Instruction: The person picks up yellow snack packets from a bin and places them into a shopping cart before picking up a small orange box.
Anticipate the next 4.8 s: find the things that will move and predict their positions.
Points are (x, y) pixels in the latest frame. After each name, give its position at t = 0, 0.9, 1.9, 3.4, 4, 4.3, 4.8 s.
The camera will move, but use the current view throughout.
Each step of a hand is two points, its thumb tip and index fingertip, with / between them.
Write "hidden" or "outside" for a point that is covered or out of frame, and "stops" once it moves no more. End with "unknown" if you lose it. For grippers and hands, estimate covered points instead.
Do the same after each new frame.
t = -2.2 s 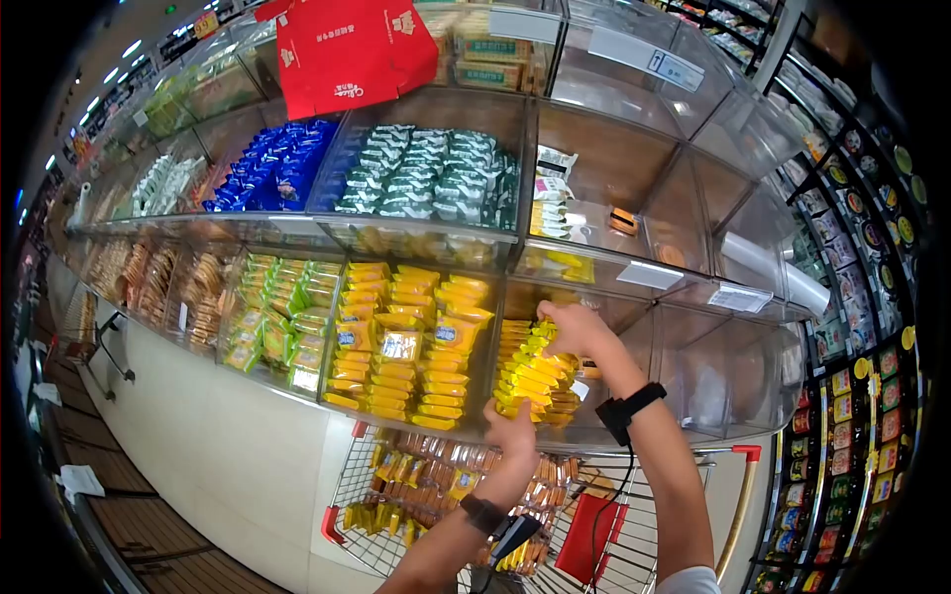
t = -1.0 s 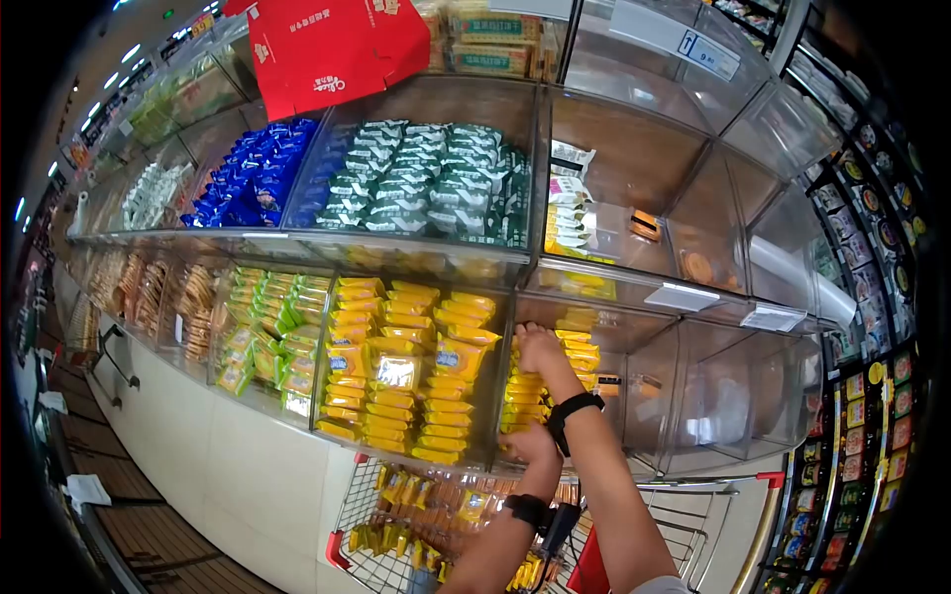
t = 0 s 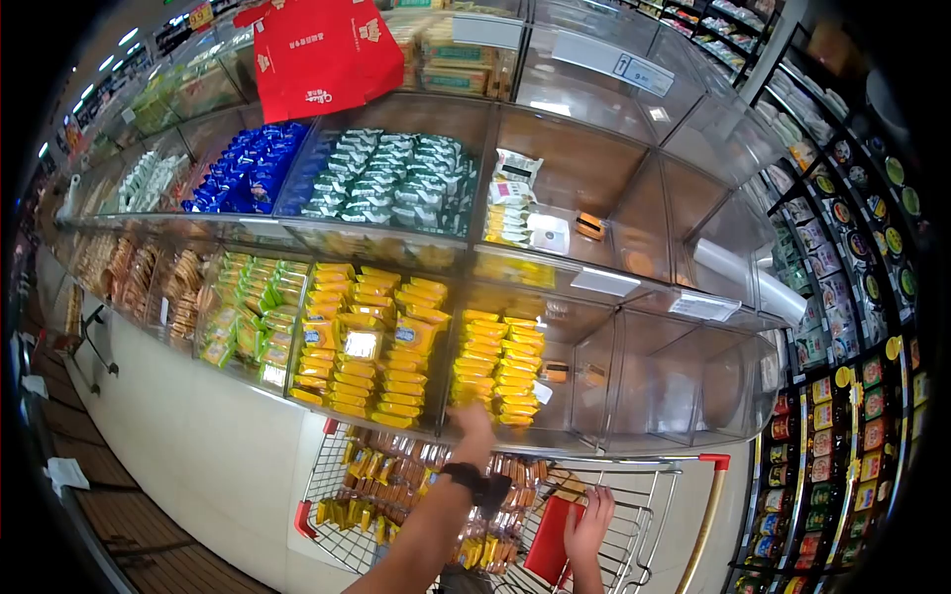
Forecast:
bunch of yellow snack packets: (351, 515) (358, 517) (365, 517) (363, 517) (364, 517) (363, 519) outside
left hand: (469, 398)/(451, 406) (377, 524)/(344, 496) (382, 519)/(373, 499) (378, 523)/(359, 495) (375, 528)/(366, 506) (381, 520)/(369, 498) outside/(484, 583)
right hand: (573, 511)/(589, 492) (624, 538)/(652, 528) (624, 533)/(647, 530) (625, 531)/(648, 531) (629, 537)/(648, 532) (628, 537)/(651, 530) outside/(571, 573)

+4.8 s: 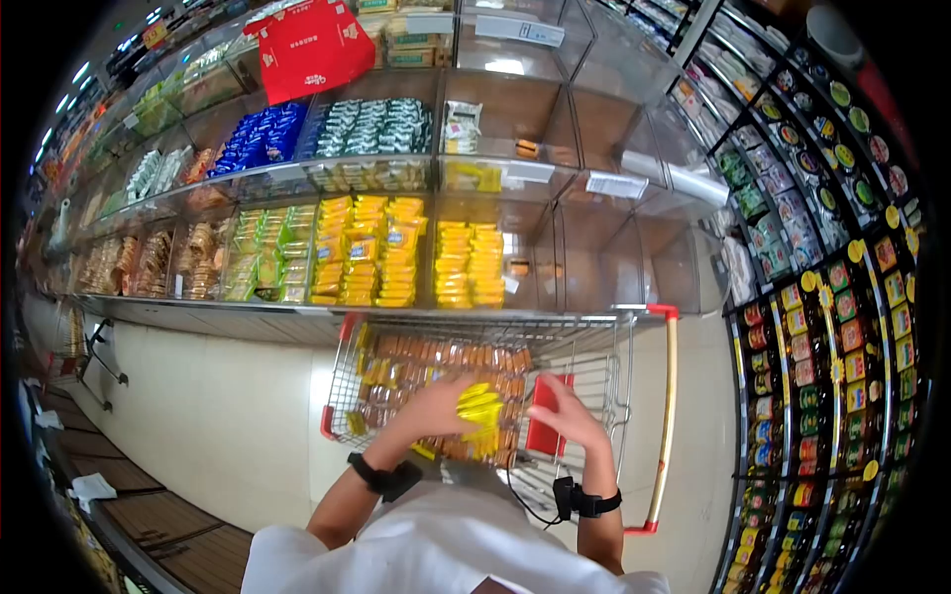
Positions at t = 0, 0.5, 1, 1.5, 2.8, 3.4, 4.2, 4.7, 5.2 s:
bunch of yellow snack packets: (477, 411) (440, 409) (440, 385) (456, 384) (458, 383) (463, 389) (424, 411) (415, 446) (392, 418)
left hand: (478, 427)/(473, 384) (434, 422)/(432, 376) (405, 373)/(408, 353) (422, 384)/(423, 350) (447, 397)/(425, 357) (441, 392)/(425, 362) (410, 380)/(445, 391) (416, 408)/(447, 437) (394, 386)/(419, 402)
right hand: (529, 411)/(543, 378) (444, 440)/(454, 390) (457, 405)/(452, 381) (479, 407)/(476, 377) (493, 390)/(475, 373) (487, 398)/(473, 383) (461, 437)/(457, 389) (436, 450)/(418, 422) (409, 429)/(391, 395)

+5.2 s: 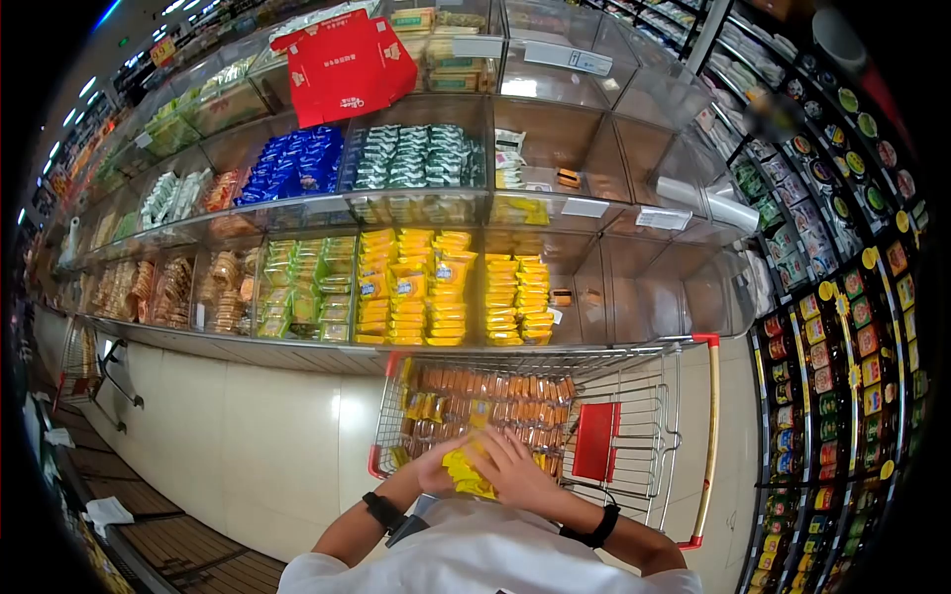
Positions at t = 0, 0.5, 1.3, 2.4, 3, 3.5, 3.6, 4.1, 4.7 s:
bunch of yellow snack packets: (468, 468) (457, 401) (423, 391) (420, 394) (420, 394) (421, 397) (421, 397) (422, 395) (421, 384)
left hand: (466, 434)/(490, 447) (441, 389)/(465, 383) (407, 373)/(437, 378) (409, 383)/(427, 382) (407, 383)/(427, 383) (407, 389)/(426, 387) (407, 386)/(425, 385) (407, 386)/(422, 385) (407, 374)/(423, 374)
right hand: (489, 478)/(471, 447) (477, 428)/(470, 399) (530, 336)/(535, 315) (539, 333)/(540, 333) (537, 335)/(538, 335) (528, 338)/(536, 339) stops

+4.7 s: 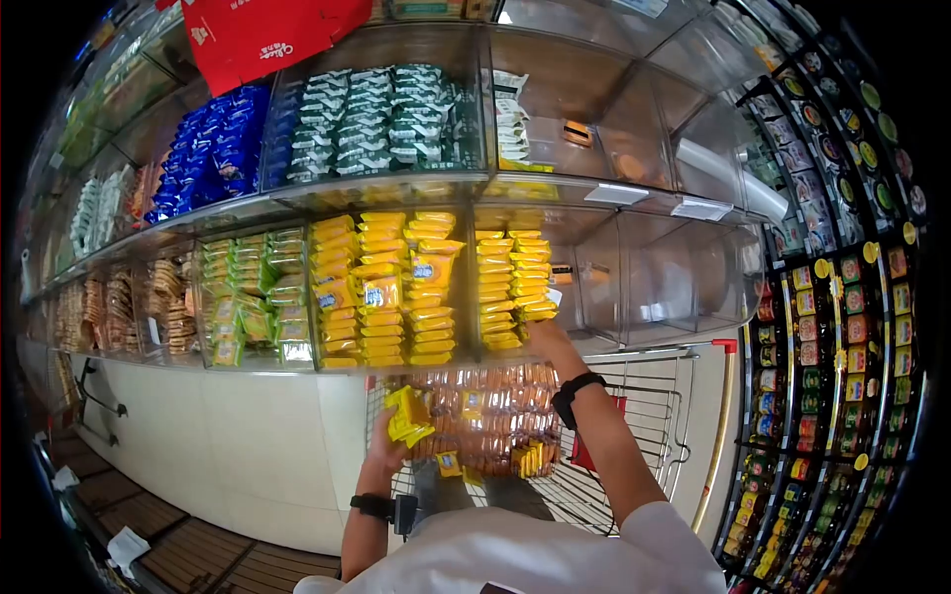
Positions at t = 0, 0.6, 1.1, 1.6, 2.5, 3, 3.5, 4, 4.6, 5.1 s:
bunch of yellow snack packets: (409, 416) (408, 419) (401, 420) (401, 416) (456, 348) (447, 362) (471, 413) (501, 293) (500, 252) (499, 272)
left hand: (391, 407)/(410, 400) (393, 412)/(408, 405) (383, 414)/(401, 407) (385, 408)/(400, 403) (451, 350)/(434, 312) (412, 352)/(446, 336) (457, 375)/(484, 381) (390, 348)/(382, 334) (393, 344)/(368, 323) (397, 345)/(374, 327)
right hand: (527, 338)/(530, 332) (533, 332)/(537, 322) (507, 256)/(505, 240) (481, 234)/(482, 224) (498, 335)/(486, 332) (484, 357)/(479, 336) (498, 410)/(472, 383) (509, 297)/(511, 289) (502, 258)/(497, 254) (494, 268)/(490, 272)

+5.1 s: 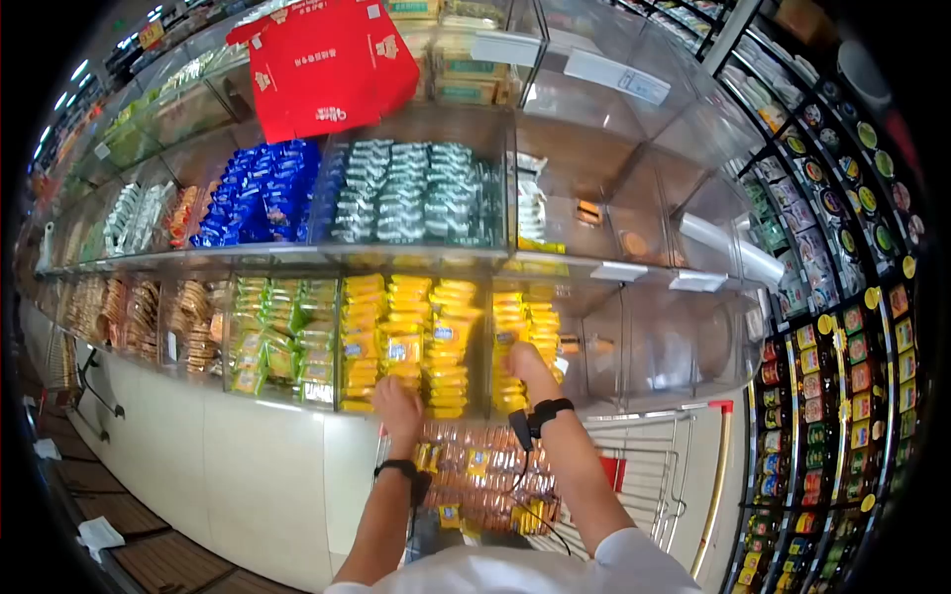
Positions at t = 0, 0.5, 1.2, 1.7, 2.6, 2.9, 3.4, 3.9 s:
few yellow snack packets: hidden (419, 456) (419, 456) (419, 456) (428, 448) (420, 454) (492, 477) (525, 456)
left hand: (414, 396)/(395, 377) (401, 478)/(379, 458) (394, 518)/(391, 508) (406, 493)/(389, 478) (436, 456)/(406, 436) (412, 462)/(395, 442) (489, 495)/(470, 470) (517, 485)/(506, 450)
right hand: (507, 335)/(503, 338) (581, 515)/(578, 511) (544, 536)/(549, 535) (520, 517)/(527, 517) (454, 465)/(465, 459) (478, 477)/(491, 468) (492, 487)/(513, 479) (515, 469)/(522, 454)

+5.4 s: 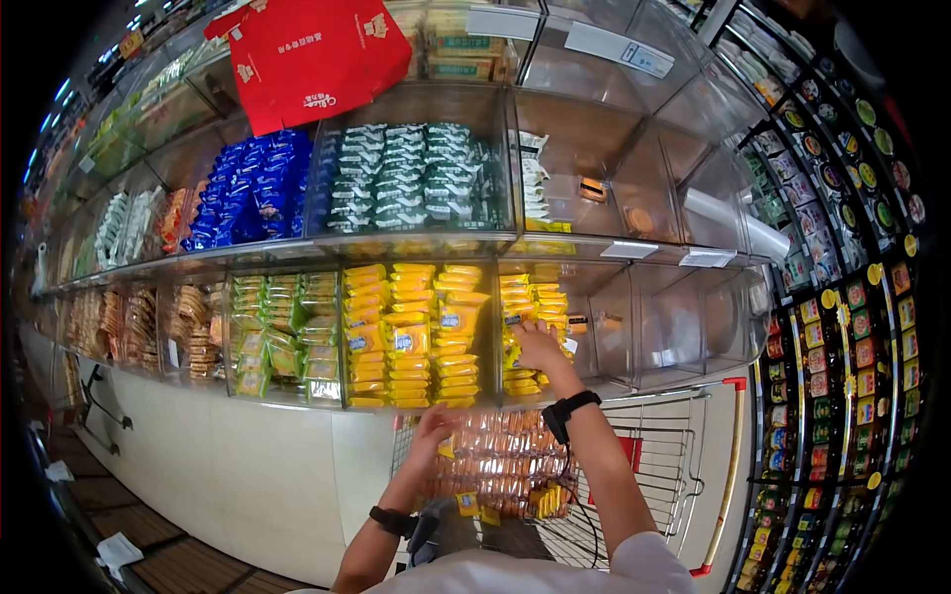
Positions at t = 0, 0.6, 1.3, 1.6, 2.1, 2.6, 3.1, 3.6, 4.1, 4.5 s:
couple of yellow snack packets: (410, 500) (410, 500) (410, 500) (413, 491) (421, 497) (440, 435) (440, 437) (449, 466) (462, 469) (471, 486)
handful of yellow snack packets: (470, 505) (470, 505) (470, 505) (470, 505) (467, 496) (484, 514) (542, 493) (541, 488) (536, 492) (545, 485)
left hand: (448, 427)/(446, 404) (434, 422)/(433, 408) (401, 490)/(401, 483) (422, 493)/(411, 484) (429, 488)/(425, 488) (453, 441)/(439, 434) (455, 444)/(436, 441) (463, 473)/(444, 461) (476, 477)/(456, 467) (487, 498)/(468, 483)
right hand: (519, 361)/(514, 329) (513, 349)/(520, 315) (529, 419)/(539, 395) (482, 492)/(485, 477) (470, 496)/(479, 496) (483, 507)/(490, 501) (527, 503)/(554, 494) (532, 496)/(556, 489) (522, 500)/(558, 480) (534, 498)/(551, 480)

